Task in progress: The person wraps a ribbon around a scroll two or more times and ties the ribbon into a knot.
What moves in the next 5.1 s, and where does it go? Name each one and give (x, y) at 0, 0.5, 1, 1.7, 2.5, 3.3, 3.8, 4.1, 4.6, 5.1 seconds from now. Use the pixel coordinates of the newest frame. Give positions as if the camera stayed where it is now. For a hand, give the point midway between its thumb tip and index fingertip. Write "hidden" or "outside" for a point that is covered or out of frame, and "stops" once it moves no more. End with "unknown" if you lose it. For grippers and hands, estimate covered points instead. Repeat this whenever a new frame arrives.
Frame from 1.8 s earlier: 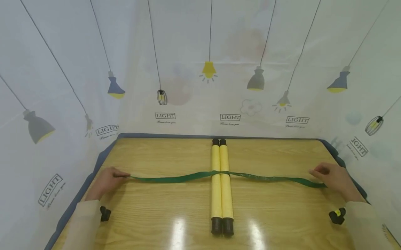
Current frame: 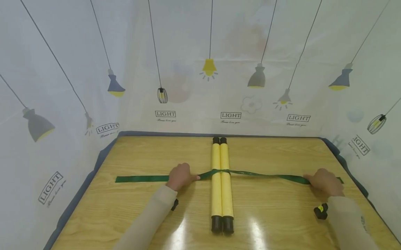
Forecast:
left hand: (196, 176) (196, 176) (195, 178) (200, 164) (210, 163) (213, 163) (214, 163) (214, 163) (216, 161) (219, 161)
right hand: (304, 178) (303, 177) (303, 177) (289, 160) (266, 152) (238, 148) (222, 146) (225, 147) (222, 154) (216, 161)

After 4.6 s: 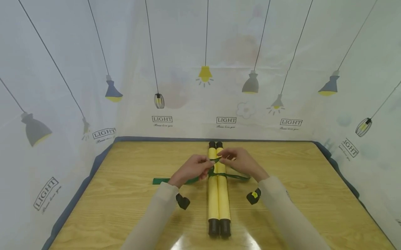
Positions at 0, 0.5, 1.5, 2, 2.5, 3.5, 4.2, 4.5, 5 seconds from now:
left hand: (213, 165) (216, 164) (207, 158) (207, 164) (205, 164) (235, 190) (217, 170) (215, 164) (216, 164)
right hand: (218, 157) (213, 164) (215, 165) (216, 164) (216, 162) (216, 162) (216, 162) (215, 162) (212, 162)

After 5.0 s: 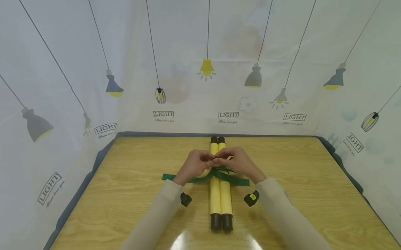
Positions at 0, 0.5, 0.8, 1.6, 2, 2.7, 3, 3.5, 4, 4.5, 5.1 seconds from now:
left hand: (218, 160) (214, 161) (213, 161) (212, 160) (210, 159) (211, 159) (212, 160) (209, 163) (210, 170) (217, 175) (218, 167)
right hand: (214, 158) (220, 163) (218, 173) (242, 183) (252, 185) (241, 173) (227, 172) (222, 174) (223, 167) (222, 165) (222, 163)

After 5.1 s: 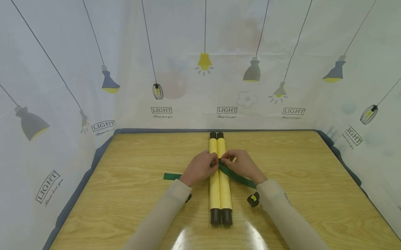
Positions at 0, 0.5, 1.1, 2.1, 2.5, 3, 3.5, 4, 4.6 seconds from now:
left hand: (217, 163) (218, 160) (219, 158) (206, 156) (201, 157) (197, 160) (196, 163) (195, 164) (197, 158)
right hand: (221, 159) (221, 157) (223, 158) (226, 158) (232, 157) (242, 159) (248, 163) (251, 163) (248, 150)

